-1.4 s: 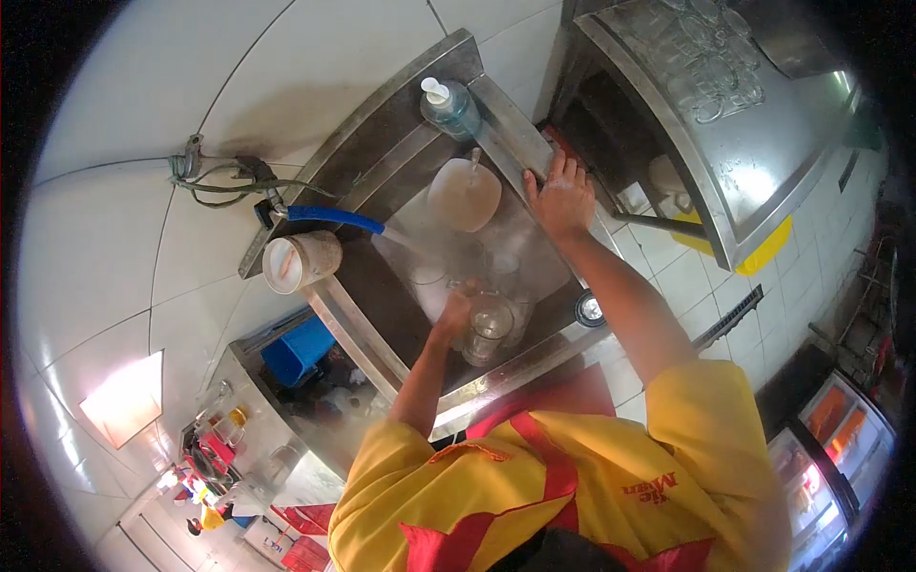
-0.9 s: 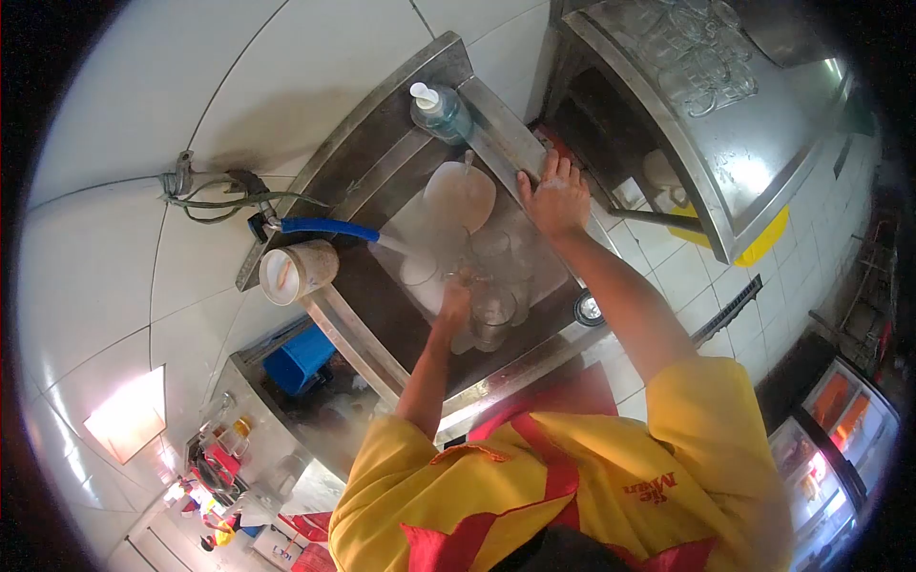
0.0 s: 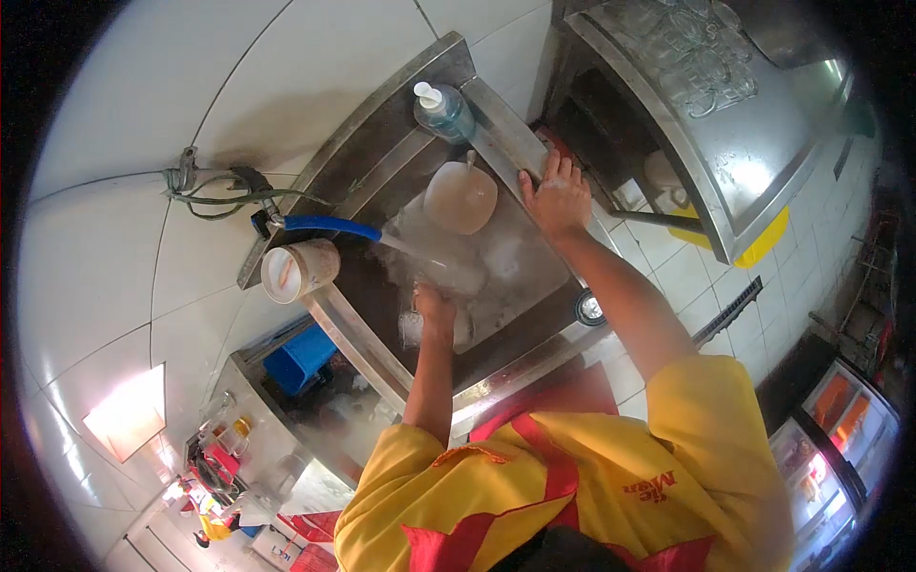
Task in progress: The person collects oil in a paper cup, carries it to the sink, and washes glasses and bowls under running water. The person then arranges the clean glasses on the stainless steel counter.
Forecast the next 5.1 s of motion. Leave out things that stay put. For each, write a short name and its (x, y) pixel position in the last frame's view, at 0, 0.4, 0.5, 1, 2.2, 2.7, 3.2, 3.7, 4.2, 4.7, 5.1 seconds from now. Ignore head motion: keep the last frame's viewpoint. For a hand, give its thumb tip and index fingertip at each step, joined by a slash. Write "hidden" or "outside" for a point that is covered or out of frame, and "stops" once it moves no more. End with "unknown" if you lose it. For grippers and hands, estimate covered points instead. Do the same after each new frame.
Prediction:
bunch of clear glass mugs: (441, 307) (451, 312) (453, 314) (438, 305) (479, 314) (476, 346) (470, 309) (399, 378) (409, 374) (390, 433) (717, 339)
left hand: (425, 273)/(430, 263) (442, 284)/(455, 280) (437, 289)/(457, 279) (449, 297)/(448, 277) (474, 299)/(477, 289) (464, 323)/(470, 306) (454, 302)/(469, 295) (378, 378)/(394, 361) (386, 376)/(403, 358) (384, 456)/(414, 406) (657, 330)/(681, 299)
right hand: (527, 174)/(559, 152) (527, 175)/(558, 154) (527, 175)/(559, 153) (528, 174)/(558, 154) (525, 176)/(556, 154) (512, 195)/(520, 161) (482, 257)/(472, 246) (462, 275)/(461, 271) (444, 285)/(454, 277) (562, 413)/(551, 375) (753, 428)/(787, 336)

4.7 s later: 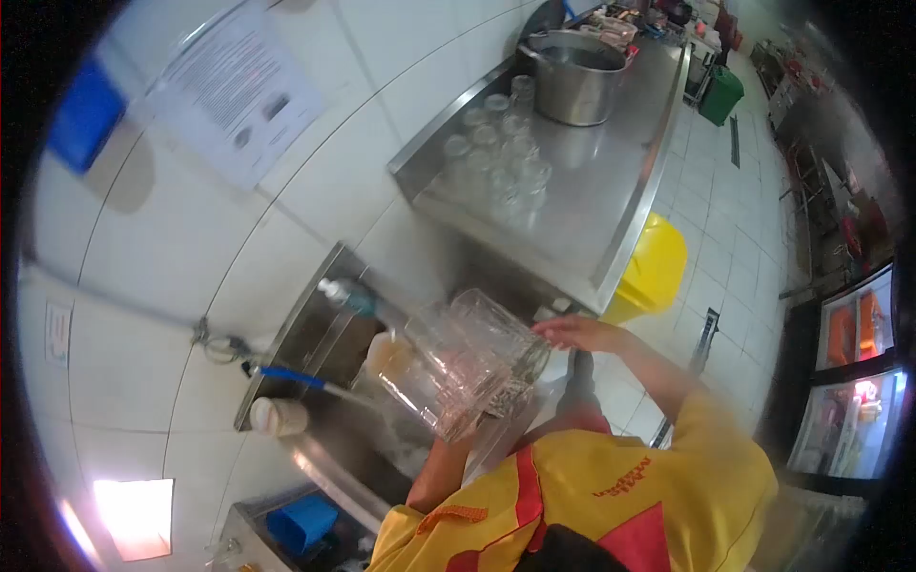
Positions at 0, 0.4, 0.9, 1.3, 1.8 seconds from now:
bunch of clear glass mugs: (459, 363) (590, 256) (578, 181) (562, 162) (535, 140)
left hand: (459, 371)/(469, 348) (558, 261)/(569, 255) (545, 195)/(554, 200) (549, 185)/(555, 187) (529, 165)/(540, 153)
right hand: (549, 337)/(537, 330) (639, 274)/(641, 244) (612, 198)/(621, 158) (591, 166)/(586, 127) (569, 134)/(556, 101)

